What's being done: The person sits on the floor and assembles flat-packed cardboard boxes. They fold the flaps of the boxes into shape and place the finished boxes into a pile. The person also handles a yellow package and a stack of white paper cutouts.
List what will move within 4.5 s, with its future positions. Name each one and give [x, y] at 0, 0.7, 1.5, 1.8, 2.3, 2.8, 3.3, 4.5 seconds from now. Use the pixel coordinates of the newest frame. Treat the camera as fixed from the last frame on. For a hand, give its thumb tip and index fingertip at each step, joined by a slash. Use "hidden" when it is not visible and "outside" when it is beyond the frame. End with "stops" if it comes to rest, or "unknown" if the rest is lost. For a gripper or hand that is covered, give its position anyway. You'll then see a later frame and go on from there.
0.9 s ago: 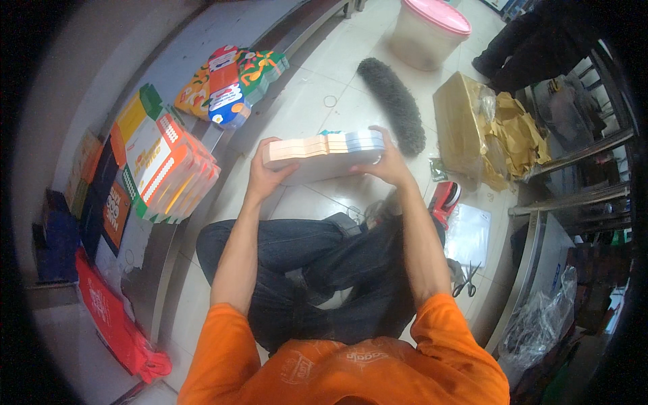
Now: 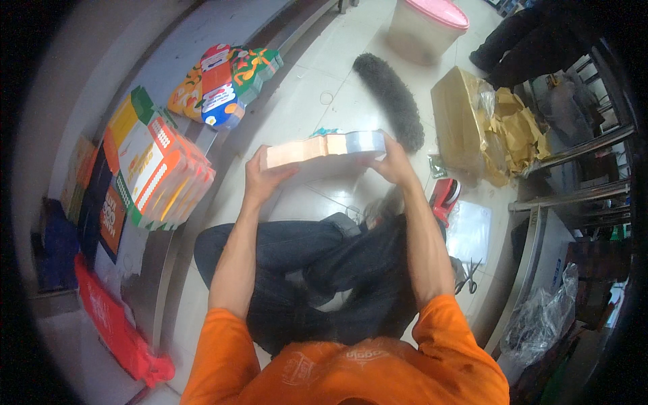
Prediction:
stack of white die-cut cardboard box blanks: [324, 151] [322, 155] [401, 252] [366, 255] [357, 265] [364, 264] [397, 240] [403, 243]
left hand: [296, 168]/[283, 153] [290, 158]/[276, 141] [351, 258]/[350, 245] [324, 271]/[326, 261] [313, 278]/[315, 268] [319, 272]/[324, 264] [361, 252]/[351, 240] [362, 244]/[360, 238]
right hand: [360, 162]/[367, 135] [363, 160]/[365, 140] [435, 220]/[436, 201] [479, 208]/[473, 207] [441, 202]/[434, 207] [419, 227]/[419, 228] [427, 328]/[419, 334] [399, 336]/[403, 329]

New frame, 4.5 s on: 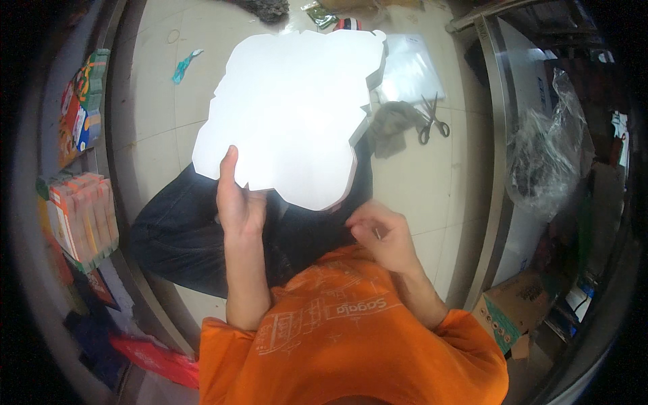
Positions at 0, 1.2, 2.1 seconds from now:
stack of white die-cut cardboard box blanks: [291, 116] [290, 109] [318, 150]
left hand: [230, 149]/[241, 141] [244, 162]/[255, 151] [214, 155]/[234, 139]
right hand: [349, 231]/[350, 221] [363, 166]/[347, 166] [308, 92]/[296, 78]

